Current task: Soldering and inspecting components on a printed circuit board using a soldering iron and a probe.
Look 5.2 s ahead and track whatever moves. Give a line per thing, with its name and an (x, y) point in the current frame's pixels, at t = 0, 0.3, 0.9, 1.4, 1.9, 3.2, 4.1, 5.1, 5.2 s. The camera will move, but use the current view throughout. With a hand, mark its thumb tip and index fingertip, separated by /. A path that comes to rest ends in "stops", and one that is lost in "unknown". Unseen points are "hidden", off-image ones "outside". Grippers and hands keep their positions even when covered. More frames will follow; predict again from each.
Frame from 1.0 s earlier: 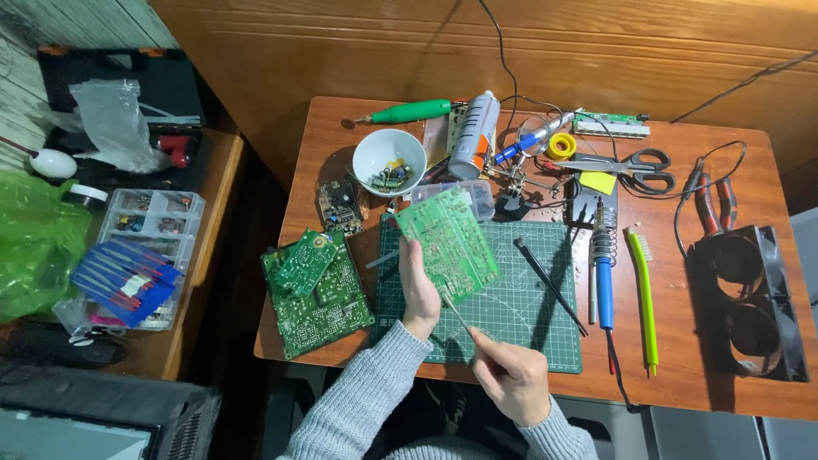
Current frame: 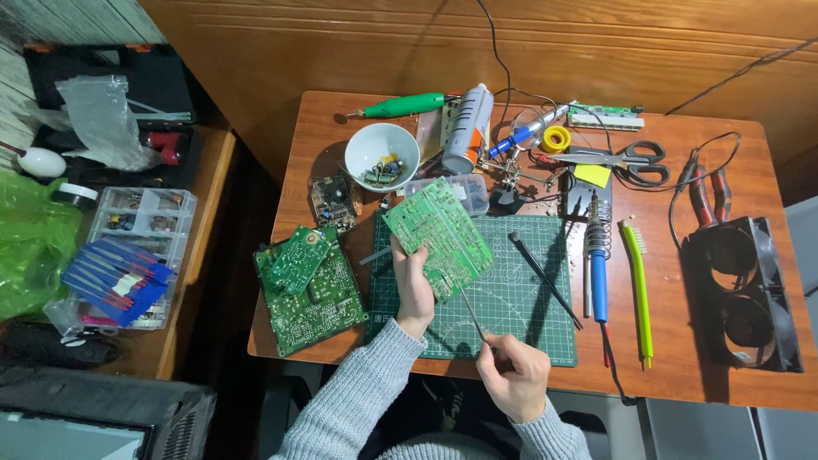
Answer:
thin metal needle file with red handle: (481, 330) (478, 330) (467, 324) (472, 322) (469, 320) (455, 309) (478, 316) (484, 324) (493, 320)
right hand: (485, 344)/(483, 344) (483, 341)/(478, 331) (474, 341)/(468, 329) (482, 346)/(477, 326) (479, 341)/(474, 320) (461, 324)/(457, 304) (476, 324)/(475, 307) (482, 337)/(471, 327) (483, 334)/(472, 333)

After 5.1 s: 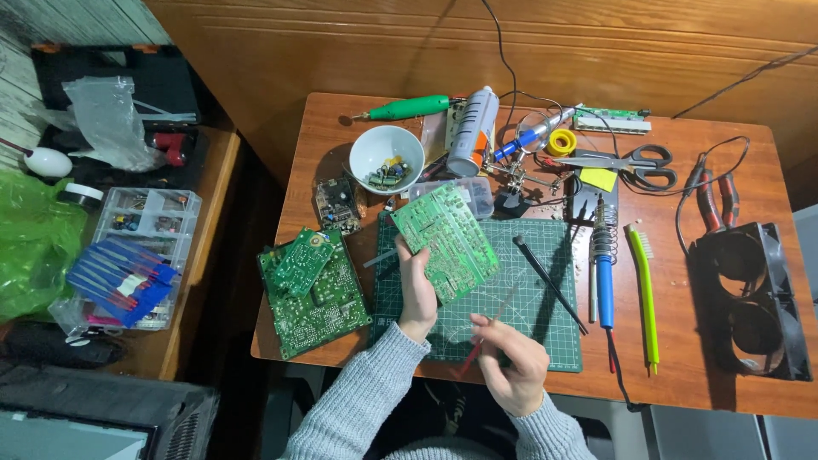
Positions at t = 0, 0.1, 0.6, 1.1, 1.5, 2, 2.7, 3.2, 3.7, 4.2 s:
thin metal needle file with red handle: (488, 328) (498, 325) (472, 308) (463, 310) (461, 314) (465, 320) (523, 305) (522, 277) (507, 307) (507, 307)
left hand: (420, 249)/(395, 236) (420, 248)/(398, 228) (410, 244)/(398, 234) (400, 250)/(393, 237) (401, 249)/(404, 218) (400, 248)/(395, 231) (396, 246)/(392, 236) (397, 248)/(397, 233) stops
right hand: (486, 342)/(475, 331) (487, 339)/(476, 337) (478, 320)/(471, 301) (472, 323)/(464, 308) (468, 325)/(460, 309) (472, 331)/(464, 316) (524, 315)/(520, 293) (531, 294)/(524, 276) (539, 294)/(562, 262) (578, 286)/(594, 266)

